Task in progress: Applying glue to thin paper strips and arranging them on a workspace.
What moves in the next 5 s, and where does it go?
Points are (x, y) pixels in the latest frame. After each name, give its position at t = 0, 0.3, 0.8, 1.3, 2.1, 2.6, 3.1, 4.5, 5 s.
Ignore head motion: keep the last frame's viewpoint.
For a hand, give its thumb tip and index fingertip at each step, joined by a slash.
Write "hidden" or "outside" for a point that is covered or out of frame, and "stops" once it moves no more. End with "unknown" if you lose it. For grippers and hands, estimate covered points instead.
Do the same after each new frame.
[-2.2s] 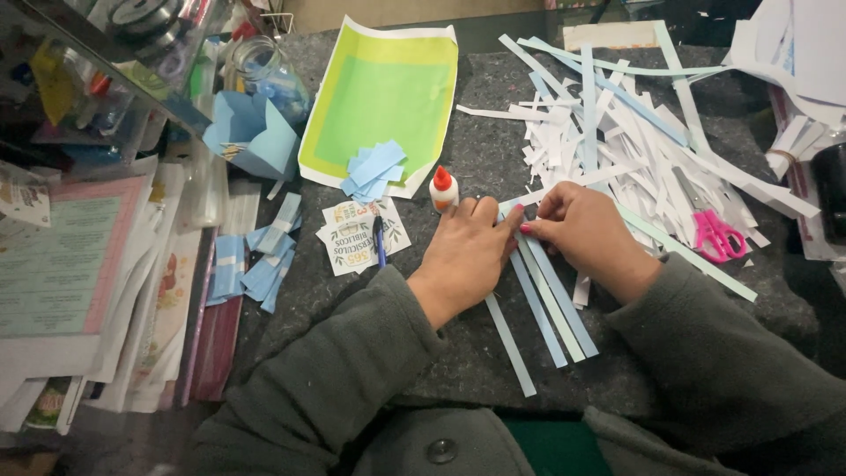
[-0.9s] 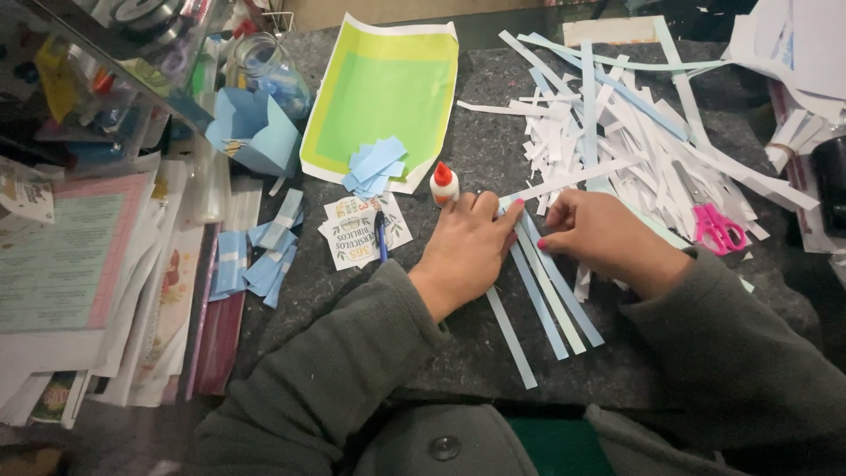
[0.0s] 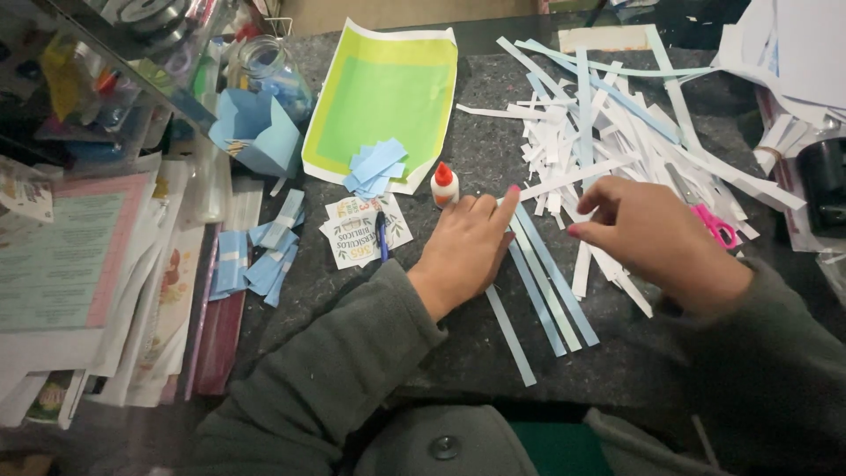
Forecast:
left hand: (507, 238)/(513, 191) (490, 226)/(503, 177) (490, 237)/(507, 183) (490, 238)/(506, 181) (488, 238)/(508, 185) stops
right hand: (570, 229)/(587, 213) (594, 252)/(607, 240) (612, 330)/(610, 308) (601, 363)/(593, 332) (604, 365)/(587, 334) (599, 367)/(584, 336) (588, 371)/(575, 344) (585, 375)/(568, 353) (582, 384)/(565, 356)

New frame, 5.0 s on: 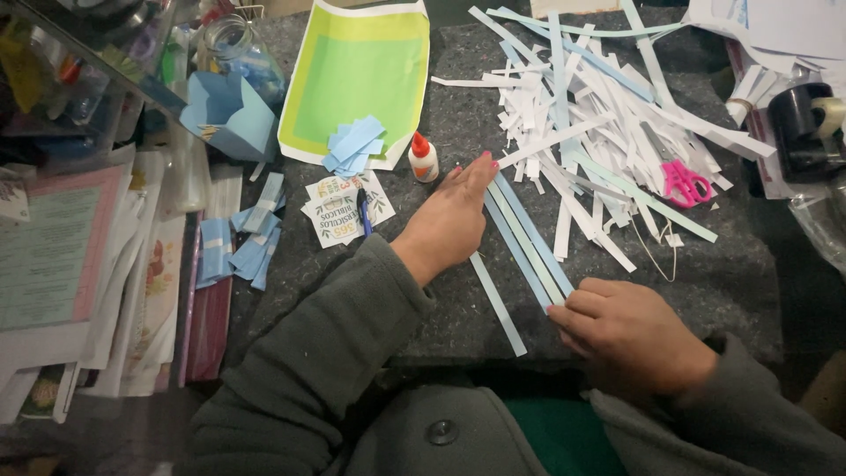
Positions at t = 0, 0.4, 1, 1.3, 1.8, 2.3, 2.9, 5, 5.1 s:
glued frame of blue, green and white paper strips: (522, 241) (522, 241) (522, 241) (523, 240) (528, 237) (527, 239) (525, 240) (498, 294) (498, 294)
pale blue paper strip: (498, 304) (498, 304) (498, 304) (498, 304) (498, 304) (498, 304) (498, 304) (629, 298) (623, 304)
left hand: (469, 208)/(488, 158) (471, 209)/(477, 144) (473, 198)/(487, 151) (477, 198)/(473, 135) (475, 194)/(479, 134) (472, 190)/(477, 131) (474, 183)/(472, 126) (401, 296)/(392, 268) (400, 287)/(393, 261)
right hand: (566, 341)/(549, 316) (600, 313)/(589, 287) (582, 310)/(579, 287) (588, 308)/(582, 289) (589, 307)/(583, 288) (591, 304)/(583, 283) (539, 367)/(529, 333) (737, 242)/(711, 252) (719, 234)/(703, 244)

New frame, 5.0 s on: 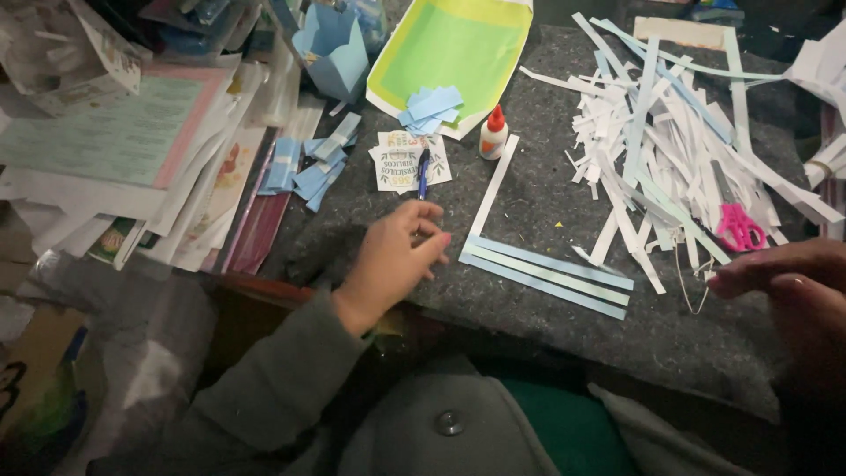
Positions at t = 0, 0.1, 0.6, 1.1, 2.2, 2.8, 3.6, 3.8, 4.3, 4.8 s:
pale blue paper strip: (661, 288) (651, 297) (625, 325) (626, 328) (545, 238) stops
left hand: (446, 238)/(442, 214) (448, 229)/(447, 207) (456, 212)/(471, 195) (472, 199)/(485, 187) (449, 216)/(453, 215) (454, 223)/(459, 223) (457, 229)/(465, 228) (457, 228)/(465, 227) (456, 221)/(460, 224) (459, 228)/(466, 228)
right hand: (778, 272)/(749, 277) (762, 263)/(742, 272) (629, 292)/(645, 293) (613, 323)/(628, 327) (528, 234)/(536, 251) (524, 235)/(531, 254) stops

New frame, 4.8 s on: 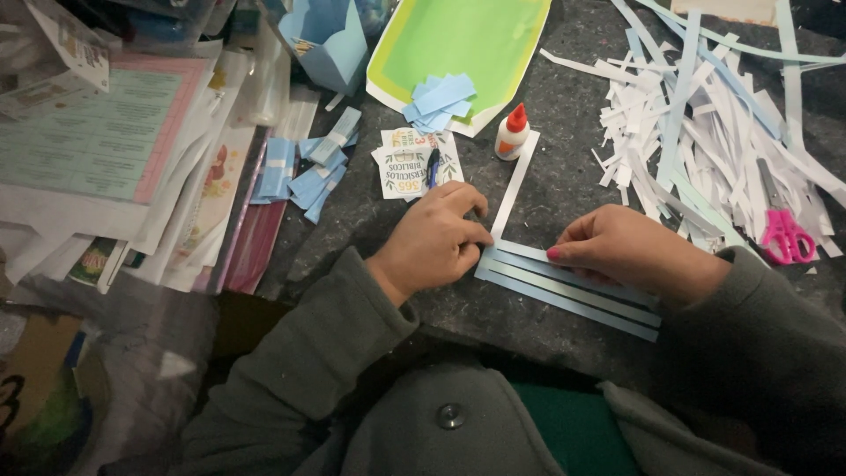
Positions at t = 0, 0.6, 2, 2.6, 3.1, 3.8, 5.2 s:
left hand: (477, 245)/(485, 245) (479, 245)/(485, 244) (476, 244)/(483, 246) (475, 244)/(483, 246) (474, 245)/(482, 246) (472, 242)/(480, 246) (484, 219)/(473, 226)
right hand: (549, 253)/(555, 269) (604, 272)/(606, 275) (620, 278)/(623, 275) (623, 283)/(629, 287) (622, 287)/(635, 290) (643, 292)/(666, 286) (807, 222)/(832, 207)

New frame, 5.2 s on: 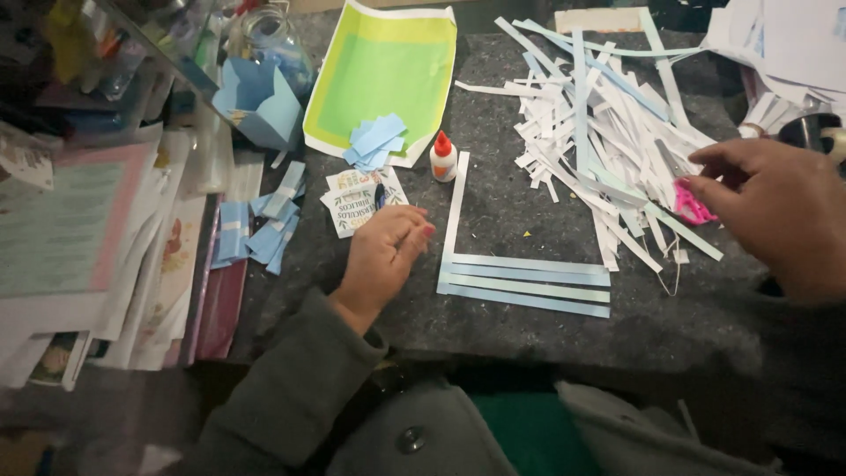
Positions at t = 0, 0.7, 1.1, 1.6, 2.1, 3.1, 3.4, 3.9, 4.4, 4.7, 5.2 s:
white paper strip: hidden hidden hidden hidden hidden hidden hidden hidden (699, 55) (740, 15) (691, 95)
left hand: (430, 232)/(423, 241) (425, 231)/(408, 234) (433, 180)/(414, 181) (449, 198)/(438, 195) (437, 185)/(434, 180) (449, 182)/(439, 177) (450, 179)/(439, 176) (445, 181)/(442, 173) stops
right hand: (688, 186)/(703, 171) (625, 122)/(635, 123) (616, 142)/(623, 142) (639, 162)/(661, 169) (668, 170)/(691, 180) (716, 105)/(725, 117) (657, 94)/(662, 94) (627, 103)/(627, 84) (702, 45)/(696, 45) (744, 21)/(728, 16) (705, 96)/(704, 69)

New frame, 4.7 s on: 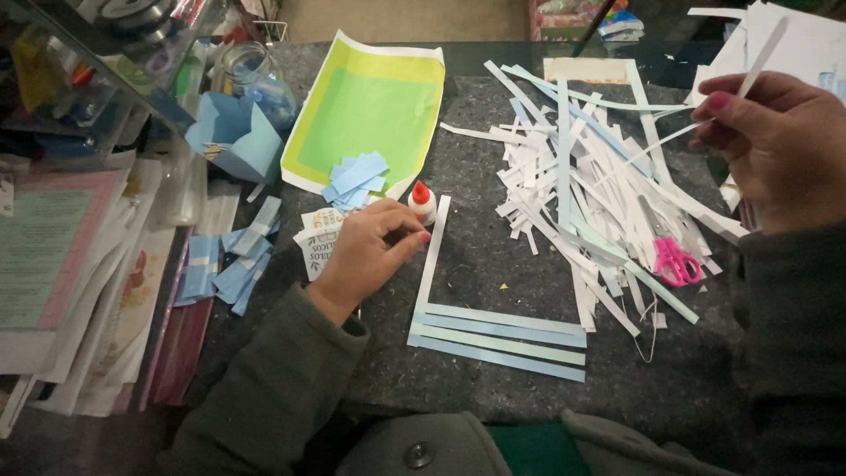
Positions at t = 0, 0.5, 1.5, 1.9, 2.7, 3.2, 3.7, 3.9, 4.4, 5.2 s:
white paper strip: (714, 112) (669, 174) (656, 179) stops
light blue paper strip: (563, 151) (563, 151) (563, 151) (587, 217) (581, 209) hidden hidden hidden hidden hidden
pale green paper strip: (640, 272) (640, 272) (594, 240) hidden hidden hidden (597, 209) (606, 217) (617, 229) (552, 241)
left hand: (424, 241)/(421, 233) (424, 239)/(423, 231) (428, 238)/(423, 232) (428, 239)/(424, 231) (426, 239)/(423, 232) (426, 241)/(422, 235) (425, 242)/(420, 235) (425, 242)/(420, 236) (427, 244)/(423, 237) (431, 258)/(433, 237)
right hand: (719, 108)/(704, 99) (684, 168)/(683, 140) (601, 274)/(595, 266) (636, 227)/(638, 207) (602, 247)/(599, 235) (583, 237)/(593, 230) (579, 230)/(588, 230) (592, 227)/(596, 228) (621, 212)/(620, 218) (565, 258)/(576, 253)

